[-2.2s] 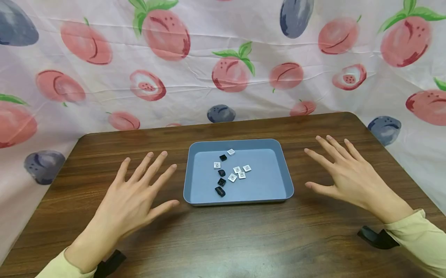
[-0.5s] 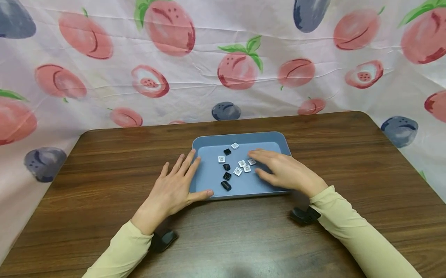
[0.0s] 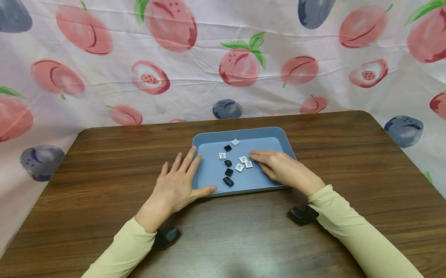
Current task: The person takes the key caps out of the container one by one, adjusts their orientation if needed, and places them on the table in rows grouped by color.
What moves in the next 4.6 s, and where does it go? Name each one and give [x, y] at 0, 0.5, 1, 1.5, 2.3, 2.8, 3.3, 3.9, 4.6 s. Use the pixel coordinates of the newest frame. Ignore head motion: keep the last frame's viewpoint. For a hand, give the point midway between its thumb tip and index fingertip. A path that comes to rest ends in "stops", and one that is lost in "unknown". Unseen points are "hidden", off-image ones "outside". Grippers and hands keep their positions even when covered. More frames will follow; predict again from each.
white key cap: [257, 163] [258, 160] [260, 157] [260, 156] [234, 180] [223, 203] [217, 212] stops
right hand: [247, 160] [248, 160] [250, 157] [248, 156] [224, 182] [214, 204] [207, 213] [206, 211] [237, 166]

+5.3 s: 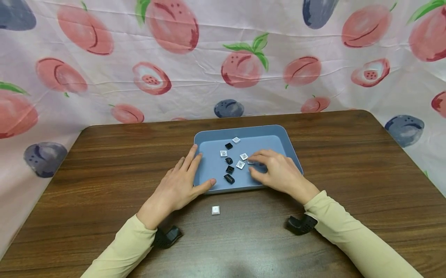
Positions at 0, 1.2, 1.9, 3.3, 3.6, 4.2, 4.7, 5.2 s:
white key cap: [250, 161] [254, 163] [255, 166] [234, 180] [229, 194] [230, 207] stops
right hand: [241, 164] [246, 162] [244, 167] [226, 182] [221, 195] [221, 207] stops

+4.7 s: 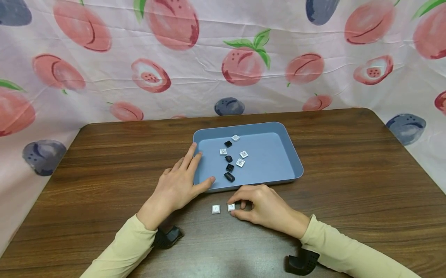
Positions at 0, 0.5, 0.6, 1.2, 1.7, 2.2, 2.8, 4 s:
white key cap: [240, 162] [240, 162] [240, 162] [240, 162] [240, 162] [240, 162] [241, 163] [251, 164]
right hand: [222, 208] [221, 208] [221, 208] [231, 180] [235, 166] [232, 165] [233, 169] [242, 165]

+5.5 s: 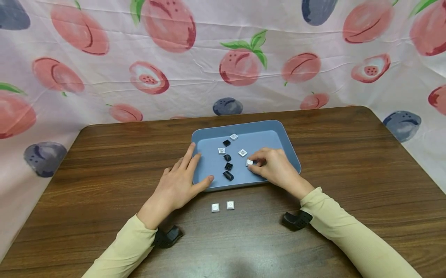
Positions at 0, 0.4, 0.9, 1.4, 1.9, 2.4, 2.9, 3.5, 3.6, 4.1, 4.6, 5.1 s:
white key cap: [249, 162] [246, 163] [246, 183] [246, 199] [246, 203] stops
right hand: [240, 163] [237, 165] [237, 185] [238, 200] [237, 204] [236, 204] [239, 179] [236, 167] [235, 163] [233, 158] [236, 160] [236, 161]

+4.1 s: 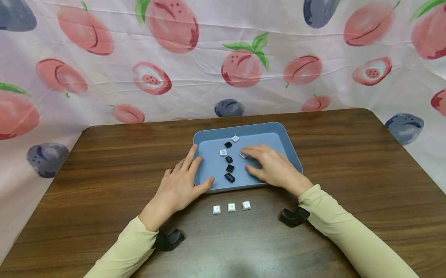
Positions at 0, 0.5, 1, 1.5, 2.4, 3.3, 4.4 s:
white key cap: [243, 155] [246, 161] [247, 162] [248, 163] [248, 165] [249, 165] [249, 161]

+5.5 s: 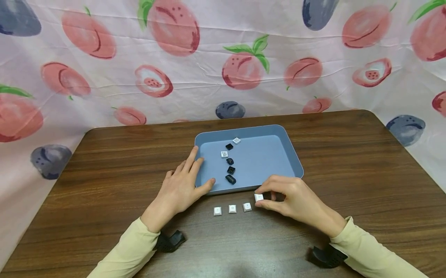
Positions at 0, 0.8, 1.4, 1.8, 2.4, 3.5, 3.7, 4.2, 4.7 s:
white key cap: [236, 141] [236, 141] [236, 141] [236, 141] [236, 141] [239, 142] [241, 144] [245, 151] [246, 152]
right hand: [249, 200] [249, 207] [256, 181] [248, 164] [235, 153] [230, 147] [232, 149] [234, 152] [235, 151]

